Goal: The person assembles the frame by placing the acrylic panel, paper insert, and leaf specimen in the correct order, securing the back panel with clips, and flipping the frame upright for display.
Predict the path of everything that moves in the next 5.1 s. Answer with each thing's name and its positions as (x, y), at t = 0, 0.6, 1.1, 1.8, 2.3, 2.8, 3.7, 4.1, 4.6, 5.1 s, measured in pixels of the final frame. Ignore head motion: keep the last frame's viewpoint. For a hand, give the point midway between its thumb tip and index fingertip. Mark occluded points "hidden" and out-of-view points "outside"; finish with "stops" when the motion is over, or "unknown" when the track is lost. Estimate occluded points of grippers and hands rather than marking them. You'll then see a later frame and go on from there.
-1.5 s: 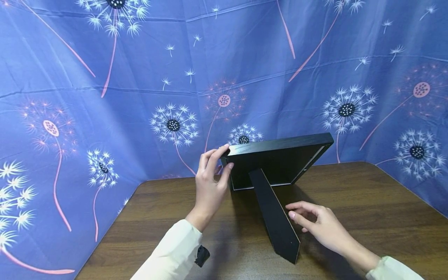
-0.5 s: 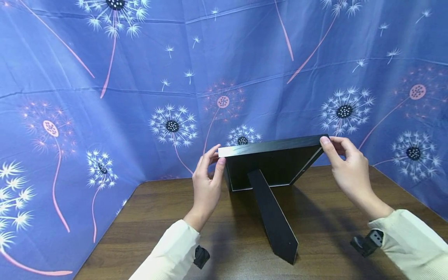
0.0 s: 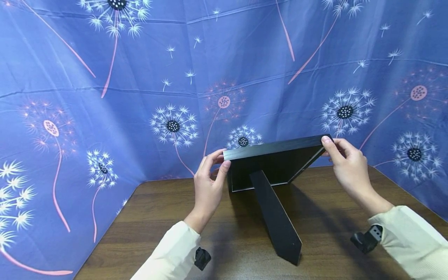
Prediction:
black picture frame with leaves: (272, 163) (272, 164) (273, 164) (276, 165) (276, 166) (276, 167) (272, 170) (272, 170) (268, 177) (267, 177)
left hand: (231, 156) (230, 163) (234, 170) (243, 178) (242, 189) (252, 197) (258, 208) (258, 207) (272, 218) (273, 220)
right hand: (330, 143) (327, 134) (314, 143) (315, 143) (308, 150) (314, 142) (311, 148) (301, 153) (311, 145) (308, 151)

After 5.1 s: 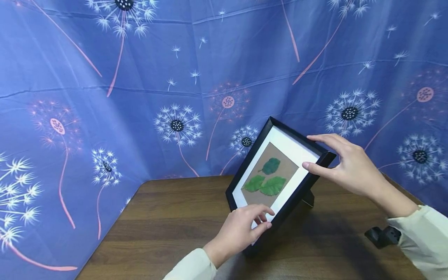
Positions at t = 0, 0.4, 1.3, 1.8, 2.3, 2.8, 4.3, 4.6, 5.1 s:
black picture frame with leaves: (271, 177) (272, 187) (270, 189) (271, 189) (272, 190) (273, 190) (269, 184) stops
left hand: (277, 220) (249, 201) (228, 193) (228, 197) (228, 209) (230, 208) (232, 210) (232, 212) (235, 216)
right hand: (313, 152) (319, 148) (320, 144) (325, 154) (323, 144) (330, 152) (320, 196) (320, 215) (321, 221)

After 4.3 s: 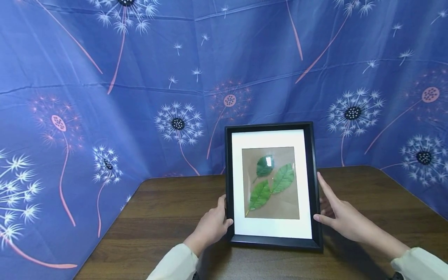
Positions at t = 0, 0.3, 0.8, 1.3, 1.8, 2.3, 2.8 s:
black picture frame with leaves: (271, 184) (271, 184) (272, 181) (271, 176) (270, 175) (269, 173) hidden
right hand: (322, 197) (322, 216) (323, 222) (322, 215) (320, 212) (318, 212) unknown

